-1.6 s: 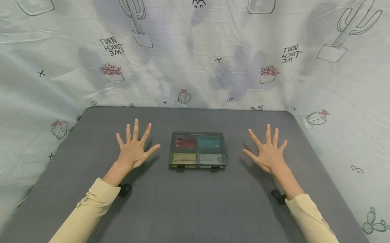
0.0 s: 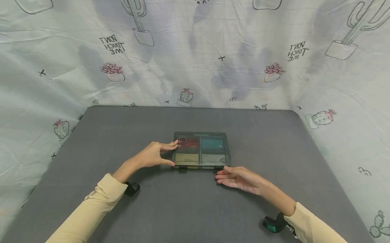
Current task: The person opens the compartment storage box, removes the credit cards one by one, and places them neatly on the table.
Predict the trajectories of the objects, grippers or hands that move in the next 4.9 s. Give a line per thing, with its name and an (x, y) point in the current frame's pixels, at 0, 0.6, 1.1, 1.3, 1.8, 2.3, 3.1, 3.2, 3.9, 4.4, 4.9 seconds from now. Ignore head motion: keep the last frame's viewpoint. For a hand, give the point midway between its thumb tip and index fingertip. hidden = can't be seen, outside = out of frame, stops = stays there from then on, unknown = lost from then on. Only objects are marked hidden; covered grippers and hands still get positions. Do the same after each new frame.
right hand: (220, 172) (218, 169) (216, 169) (216, 170) (205, 184) (180, 171) (177, 172) (178, 174) (210, 172) (229, 168) (228, 168)

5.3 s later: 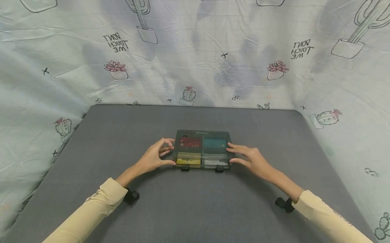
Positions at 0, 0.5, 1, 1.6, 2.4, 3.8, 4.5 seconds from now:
translucent dark green compartment box: (203, 149) (203, 148) (204, 140) stops
right hand: (228, 157) (231, 134) (229, 104) (227, 112) (222, 116) (229, 120) (237, 128)

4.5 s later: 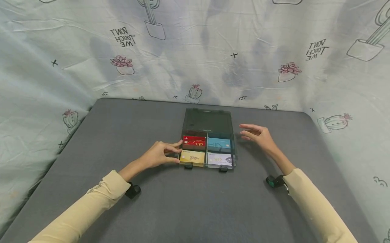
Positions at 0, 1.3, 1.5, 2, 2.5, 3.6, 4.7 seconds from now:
right hand: (241, 130) (234, 162) (233, 161) (230, 162) (227, 162) (228, 162) (232, 153)

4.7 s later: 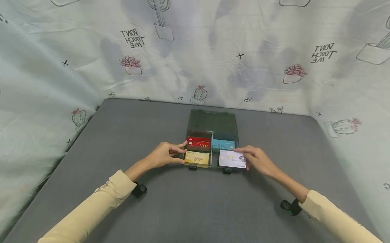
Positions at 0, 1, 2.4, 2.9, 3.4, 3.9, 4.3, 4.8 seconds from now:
white VIP card: (232, 159) (241, 157) (262, 144) (265, 136) (264, 129) (259, 125) (257, 123) (255, 123)
right hand: (237, 153) (246, 159) (267, 146) (270, 139) (268, 131) (264, 126) (260, 123) (259, 123)

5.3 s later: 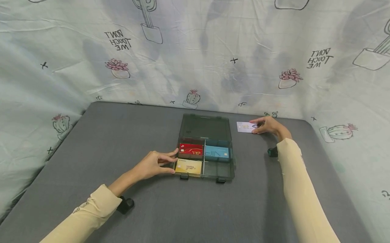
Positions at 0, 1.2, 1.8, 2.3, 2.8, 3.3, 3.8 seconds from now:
right hand: (251, 128) (254, 128) (255, 126) (257, 131) (247, 148) (237, 159) (228, 151)

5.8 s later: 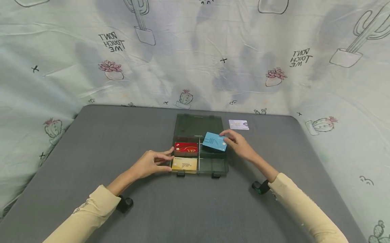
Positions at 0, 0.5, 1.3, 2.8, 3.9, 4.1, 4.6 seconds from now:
light blue VIP card: (215, 142) (218, 146) (226, 143) (262, 139) (269, 138) (270, 137) (268, 131)
right hand: (220, 138) (219, 147) (230, 144) (266, 140) (272, 139) (272, 137) (271, 131)

